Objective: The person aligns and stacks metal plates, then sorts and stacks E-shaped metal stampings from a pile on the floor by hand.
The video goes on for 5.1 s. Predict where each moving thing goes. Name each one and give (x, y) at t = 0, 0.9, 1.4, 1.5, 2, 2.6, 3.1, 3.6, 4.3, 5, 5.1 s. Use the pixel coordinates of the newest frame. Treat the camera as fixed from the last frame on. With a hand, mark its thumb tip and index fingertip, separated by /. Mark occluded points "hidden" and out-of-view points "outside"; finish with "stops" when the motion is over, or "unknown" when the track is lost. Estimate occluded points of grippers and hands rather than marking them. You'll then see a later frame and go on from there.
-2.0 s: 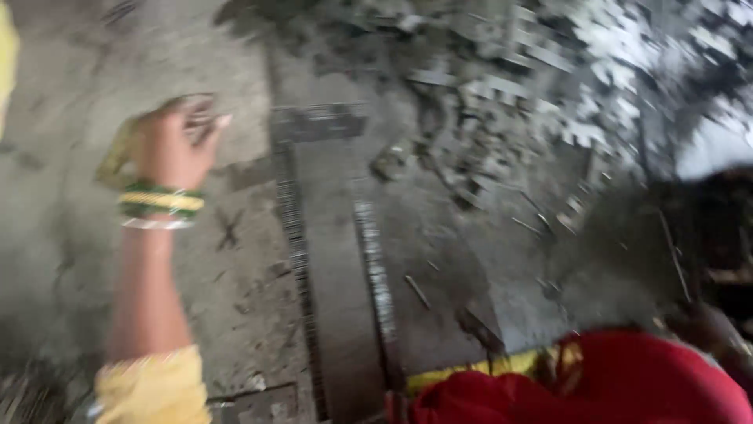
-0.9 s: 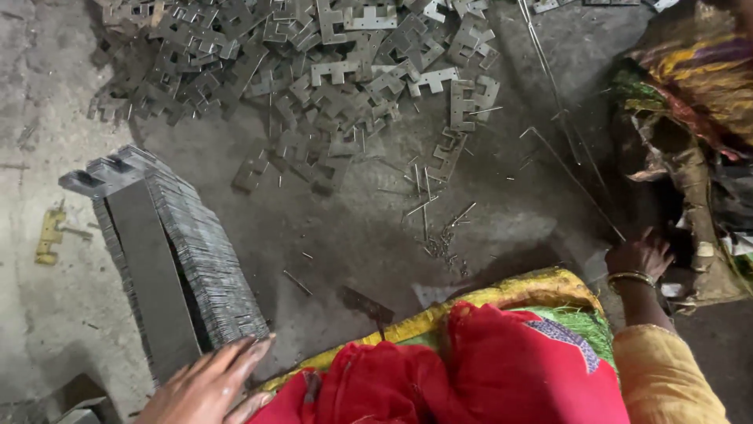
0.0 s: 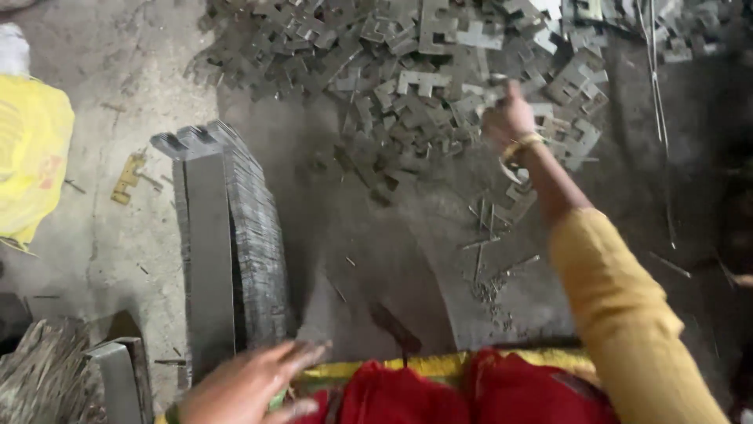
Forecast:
long metal hook rod: (489, 78) (474, 156) (443, 190) (398, 186) (441, 204) (481, 132) (533, 184) (571, 186) (650, 244) (630, 210) (630, 210)
left hand: (312, 405)/(320, 346) (306, 394)/(316, 329) (302, 382)/(315, 322) (300, 386)/(313, 325) (311, 369)/(329, 309) (320, 376)/(339, 319) (342, 363)/(359, 314) (348, 352)/(365, 306) (477, 215)/(470, 195) (462, 201)/(454, 177) (461, 195)/(450, 180)
right hand: (486, 110)/(498, 89) (513, 231)/(515, 211) (500, 227)/(492, 203) (454, 219)/(449, 198) (535, 253)/(530, 243) (514, 172)/(515, 162) (570, 267)/(577, 250) (548, 254)/(557, 235) (645, 322)/(674, 301) (568, 179)/(558, 164) (567, 186)/(570, 164)

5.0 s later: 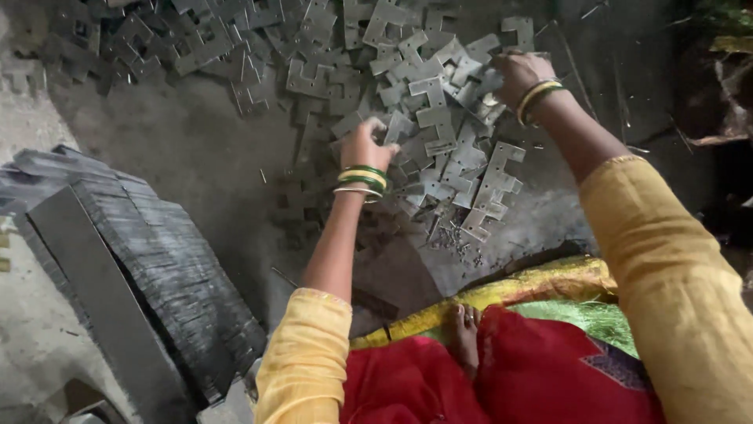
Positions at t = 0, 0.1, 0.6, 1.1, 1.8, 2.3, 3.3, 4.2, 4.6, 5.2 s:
stack of E-shaped metal stampings: (394, 130) (393, 141) (379, 143) (403, 141) (416, 181) (386, 181) (376, 160) (363, 189) (361, 183) (380, 161)
left hand: (393, 149)/(377, 123) (390, 145)/(373, 129) (366, 159)/(365, 150) (382, 154)/(394, 146) (412, 191)/(418, 184) (381, 167)/(393, 165) (355, 157)/(367, 152) (336, 168)/(368, 163) (344, 171)/(363, 167) (363, 154)/(382, 150)
right hand: (501, 86)/(487, 70) (502, 94)/(500, 67) (512, 90)/(524, 66) (433, 173)/(418, 167) (444, 159)/(441, 136) (495, 100)/(505, 87) (434, 141)/(432, 114) (423, 117)/(430, 109) (409, 129)/(411, 105) (470, 153)/(436, 142)

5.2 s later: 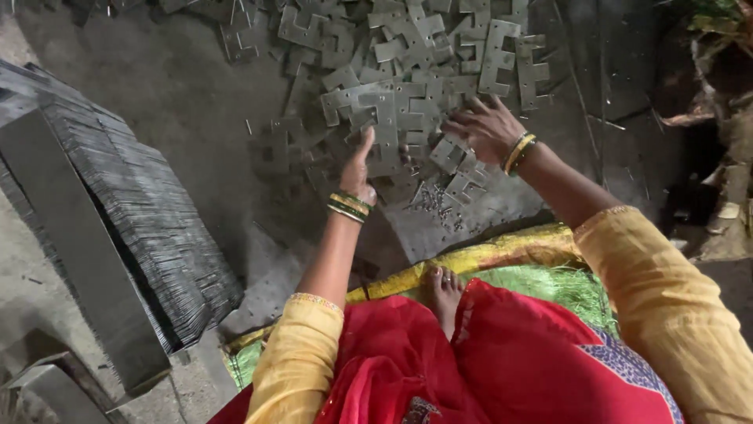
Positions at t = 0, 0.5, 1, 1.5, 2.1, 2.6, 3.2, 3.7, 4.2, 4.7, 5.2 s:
stack of E-shaped metal stampings: (382, 141) (389, 164) (384, 165) (396, 163) (401, 170) (389, 174) (379, 182) (399, 170) (404, 178) (397, 188) (383, 187)
left hand: (366, 133)/(384, 131) (364, 137)/(392, 142) (363, 148)/(380, 141) (382, 155)/(395, 150) (373, 154)/(391, 149) (361, 159)/(385, 158) (339, 167)/(350, 150) (364, 149)/(398, 145) (393, 161)/(402, 158) (391, 176)/(402, 173) (378, 181)/(389, 177)
right hand: (472, 140)/(439, 127) (441, 125)/(412, 113) (458, 107)/(439, 79) (468, 125)/(451, 99) (448, 125)/(446, 99) (465, 116)/(455, 114) (433, 92)/(428, 74) (489, 107)/(497, 89) (510, 147)/(504, 128) (429, 153)/(449, 123) (479, 165)/(479, 144)

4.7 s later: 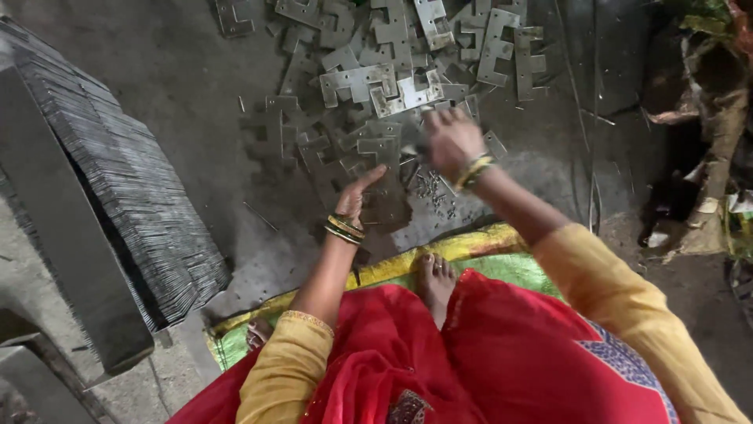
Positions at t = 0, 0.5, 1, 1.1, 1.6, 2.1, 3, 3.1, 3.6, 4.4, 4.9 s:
stack of E-shaped metal stampings: (379, 183) (365, 182) (380, 181) (385, 177) (376, 186) (381, 184) (392, 183) (392, 185) (399, 181) (383, 191) (386, 184)
left hand: (373, 170)/(384, 166) (360, 175)/(371, 171) (359, 149)/(388, 153) (360, 152)/(387, 154) (367, 169)/(386, 173) (369, 174)/(375, 169) (375, 177)/(388, 170) (375, 182)/(390, 169) (389, 173)/(400, 170) (369, 176)/(381, 170) (373, 172)/(384, 168)
right hand: (412, 147)/(433, 117) (462, 160)/(462, 139) (474, 149)/(464, 146) (458, 145)/(446, 134) (498, 134)/(491, 113) (459, 139)/(442, 117) (470, 148)/(464, 139) (481, 162)/(472, 146) (461, 156)/(467, 135) (454, 140)/(438, 115) (455, 136)/(438, 116)

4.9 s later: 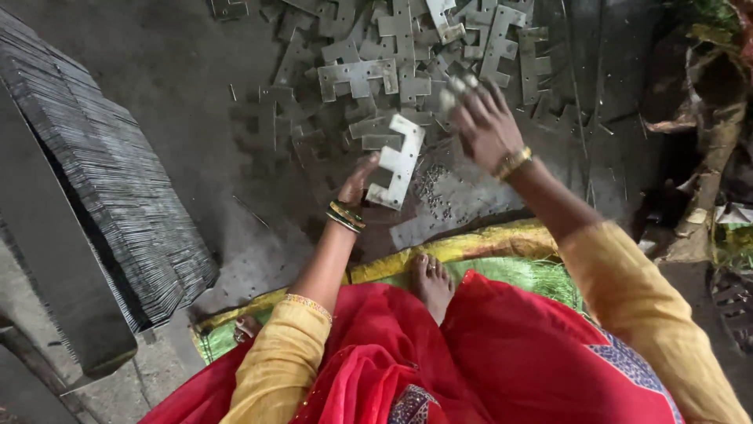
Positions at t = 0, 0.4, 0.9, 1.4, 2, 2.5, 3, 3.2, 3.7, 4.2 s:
stack of E-shaped metal stampings: (388, 174) (386, 178) (390, 177) (382, 186) (359, 185) (357, 175) (372, 174) (371, 171) (371, 181) (375, 182)
left hand: (375, 162)/(386, 158) (379, 169)/(388, 170) (377, 163)/(390, 164) (363, 164)/(379, 159) (344, 164)/(354, 158) (339, 158)/(349, 154) (356, 161)/(361, 159) (356, 157)/(361, 154) (349, 163)/(355, 160) (361, 166)/(377, 162)
right hand: (461, 127)/(445, 105) (487, 134)/(501, 102) (482, 160)/(480, 133) (466, 151)/(458, 128) (490, 151)/(491, 144) (477, 186)/(473, 179) (458, 204)/(452, 198) (430, 222)/(433, 199) (419, 209)/(427, 188) (530, 143)/(549, 132)

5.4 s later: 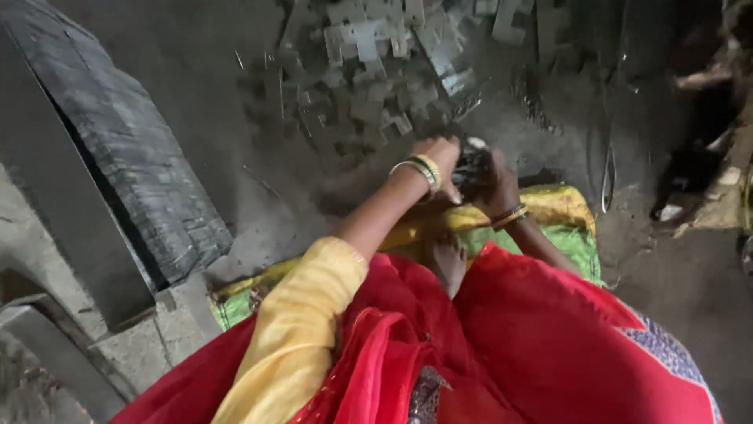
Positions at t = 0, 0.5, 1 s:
stack of E-shaped metal stampings: (471, 168) (448, 161) (466, 161)
left hand: (452, 191)/(443, 145) (403, 133)/(422, 116) (429, 138)/(426, 115)
right hand: (457, 183)/(473, 138) (463, 175)/(486, 127) (456, 182)/(470, 133)

